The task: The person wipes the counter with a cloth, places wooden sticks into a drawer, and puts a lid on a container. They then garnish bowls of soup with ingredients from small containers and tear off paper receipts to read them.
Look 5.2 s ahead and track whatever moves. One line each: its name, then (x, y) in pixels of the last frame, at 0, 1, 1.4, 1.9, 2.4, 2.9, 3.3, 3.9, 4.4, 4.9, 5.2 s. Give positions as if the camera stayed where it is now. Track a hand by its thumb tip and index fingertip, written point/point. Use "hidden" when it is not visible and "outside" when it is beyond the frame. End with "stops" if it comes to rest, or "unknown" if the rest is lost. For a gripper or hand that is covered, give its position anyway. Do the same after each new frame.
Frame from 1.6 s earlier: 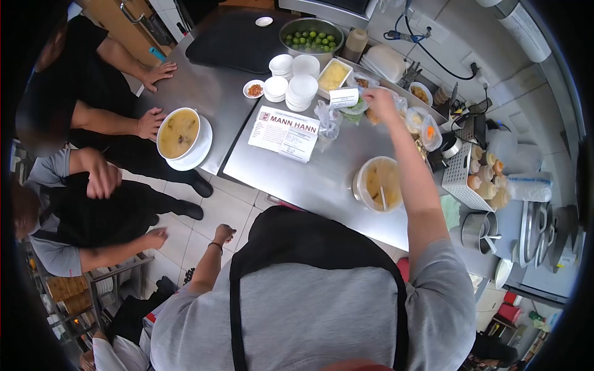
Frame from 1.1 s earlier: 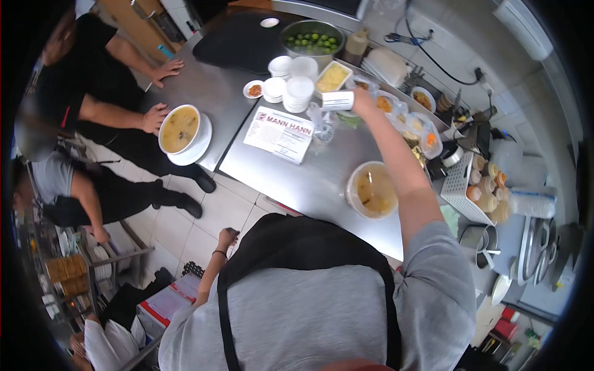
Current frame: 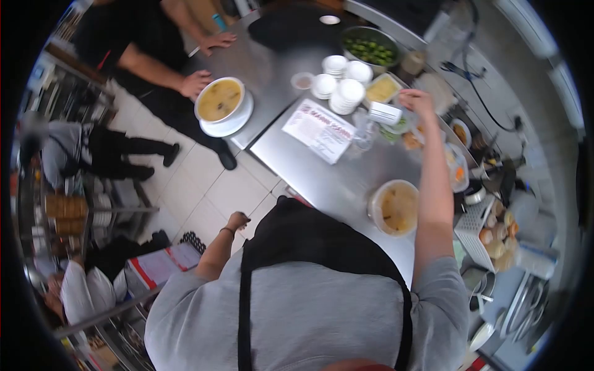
metal tongs: hidden hidden hidden hidden hidden hidden (426, 208) (453, 200) (451, 177) (463, 173) (318, 94)
clump of dark seaweed: hidden hidden hidden hidden hidden hidden hidden hidden hidden (448, 160) (348, 83)
left hand: (250, 217)/(246, 220) (223, 197)/(222, 199) (232, 187)/(231, 189) (229, 195)/(228, 197) (229, 198)/(228, 201) (219, 214)/(218, 217) (231, 203)/(230, 204) (254, 206)/(251, 206) (257, 208)/(254, 207) (251, 209)/(248, 209) (246, 203)/(243, 205)
right hand: (402, 94)/(400, 91) (246, 76)/(244, 74) (412, 92)/(414, 92) (409, 99)/(410, 97) (322, 51)/(322, 45) (224, 83)/(226, 79) (292, 80)/(287, 66) (449, 209)/(453, 206) (458, 165)/(456, 164) (473, 176)/(477, 168) (389, 93)/(388, 80)

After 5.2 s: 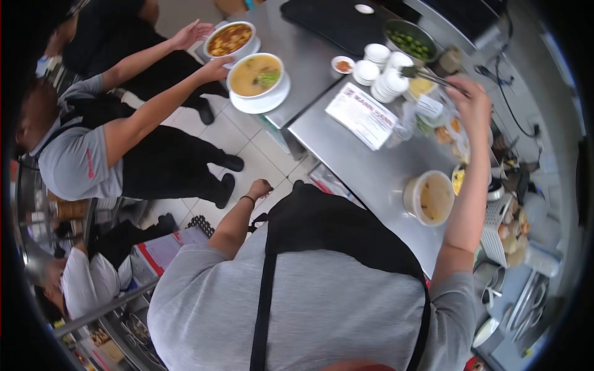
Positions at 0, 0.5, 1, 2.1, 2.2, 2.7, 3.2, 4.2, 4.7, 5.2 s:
metal tongs: (432, 77) (449, 85) (460, 90) (500, 180) (499, 158) (292, 33) (255, 54) (488, 166) (457, 205) (457, 205)
clump of dark seaweed: (408, 71) (314, 70) (252, 79) stops
bunch of yellow egg strips: hidden hidden hidden (489, 173) (487, 152) (288, 41) (253, 67) (258, 67) stops
left hand: (272, 186)/(269, 188) (241, 206)/(240, 209) (260, 171)/(258, 173) (282, 175)/(278, 176) (280, 174)/(277, 175) (246, 191)/(245, 195) (235, 195)/(234, 198) (253, 179)/(249, 180) (274, 178)/(270, 179) (253, 176)/(248, 180)
right hand: (450, 88)/(451, 76) (265, 58)/(266, 55) (472, 106)/(476, 97) (509, 188)/(509, 182) (511, 169)/(512, 163) (310, 28)/(307, 27) (261, 47)/(261, 43) (489, 172)/(496, 167) (476, 223)/(481, 223) (462, 253)/(470, 253)

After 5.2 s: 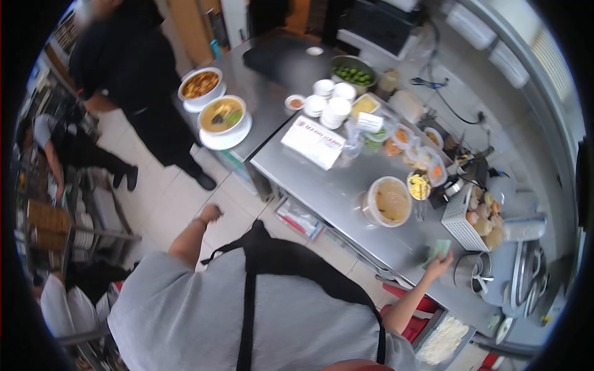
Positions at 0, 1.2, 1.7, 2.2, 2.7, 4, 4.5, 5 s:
white plate: (226, 128) (220, 124) (214, 122) (214, 122) (219, 123) (228, 126) stops
green cloth: (437, 251) (261, 122) (193, 143) (216, 145) (241, 147) (314, 185) (256, 150) (225, 153)
left hand: (223, 211)/(218, 215) (208, 134)/(210, 135) (191, 134)/(194, 135) (180, 136)/(184, 138) (206, 107)/(209, 105) (252, 141)/(259, 142) (199, 121)/(202, 120) (205, 120)/(208, 116)
right hand: (437, 250)/(444, 248) (259, 118)/(257, 111) (194, 144)/(186, 138) (230, 158)/(231, 160) (214, 147)/(217, 147) (313, 192)/(308, 179) (250, 140)/(256, 134) (218, 135)/(222, 137)

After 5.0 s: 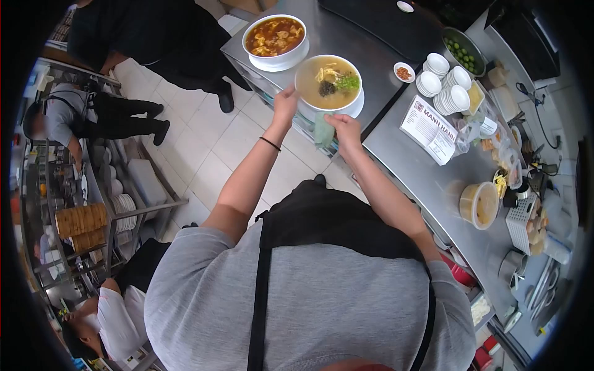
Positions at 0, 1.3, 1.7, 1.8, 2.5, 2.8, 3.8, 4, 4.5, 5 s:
green cloth: (324, 130) (451, 191) stops
pinch of chopped scallions: hidden hidden hidden hidden hidden hidden (501, 145) (442, 86) (274, 25) (279, 35)
left hand: (299, 88)/(300, 82) (373, 156)/(371, 155) (474, 90)/(475, 77) (506, 78)/(499, 62) (527, 58)/(511, 64) (534, 34)/(512, 28) (464, 56)/(456, 63) (393, 65)/(400, 70) (228, 126)/(241, 124) (217, 98)/(230, 96)
right hand: (326, 114)/(329, 116) (521, 162)/(519, 161) (485, 121)/(488, 120) (477, 117)/(480, 116) (485, 119)/(484, 115) (493, 118)/(492, 116) (510, 146)/(507, 139) (448, 80)/(441, 76) (271, 22)/(271, 20) (269, 21)/(270, 19)

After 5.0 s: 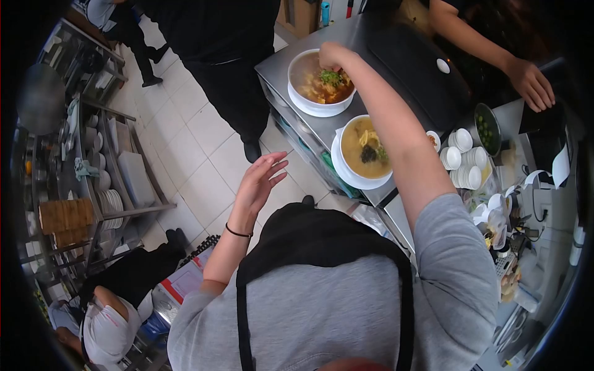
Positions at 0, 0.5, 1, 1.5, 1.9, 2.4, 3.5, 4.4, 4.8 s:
long curled strip of receipts: (510, 194) (510, 194) (518, 201) (500, 213) (500, 214) (477, 220) stops
single paper order slip: hidden hidden hidden hidden hidden hidden hidden (411, 276) (413, 297)
left hand: (269, 155)/(281, 152) (333, 151)/(341, 152) (447, 212)/(447, 212) (453, 239)/(452, 238) (453, 248)/(451, 248) (461, 253)/(459, 251) unknown
right hand: (327, 61)/(326, 58) (364, 92)/(353, 71) (545, 182)/(549, 193) (533, 223)/(534, 220) (531, 242)/(532, 241) (506, 241)/(511, 240) unknown

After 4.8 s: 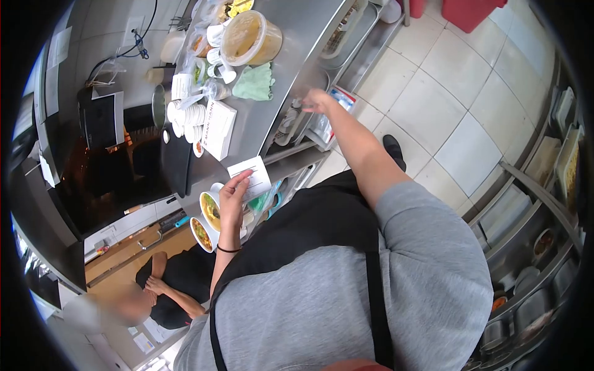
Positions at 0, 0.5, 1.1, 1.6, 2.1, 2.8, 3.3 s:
single paper order slip: (250, 178) (238, 186) (255, 232) (225, 253) (216, 255) (229, 246) (231, 241)
wooden-handled serving ladle: hidden hidden (284, 158) (200, 197) (202, 203) stops
left hand: (248, 177)/(251, 170) (235, 185)/(238, 178) (247, 226)/(248, 222) (221, 254)/(220, 251) (216, 261)/(212, 256) (222, 246)/(224, 244) (223, 240)/(225, 239)
right hand: (303, 98)/(299, 91) (293, 110)/(289, 106) (282, 155)/(278, 151) (195, 195)/(196, 193) (197, 202)/(199, 200) (228, 187)/(230, 183) (223, 182)/(224, 179)

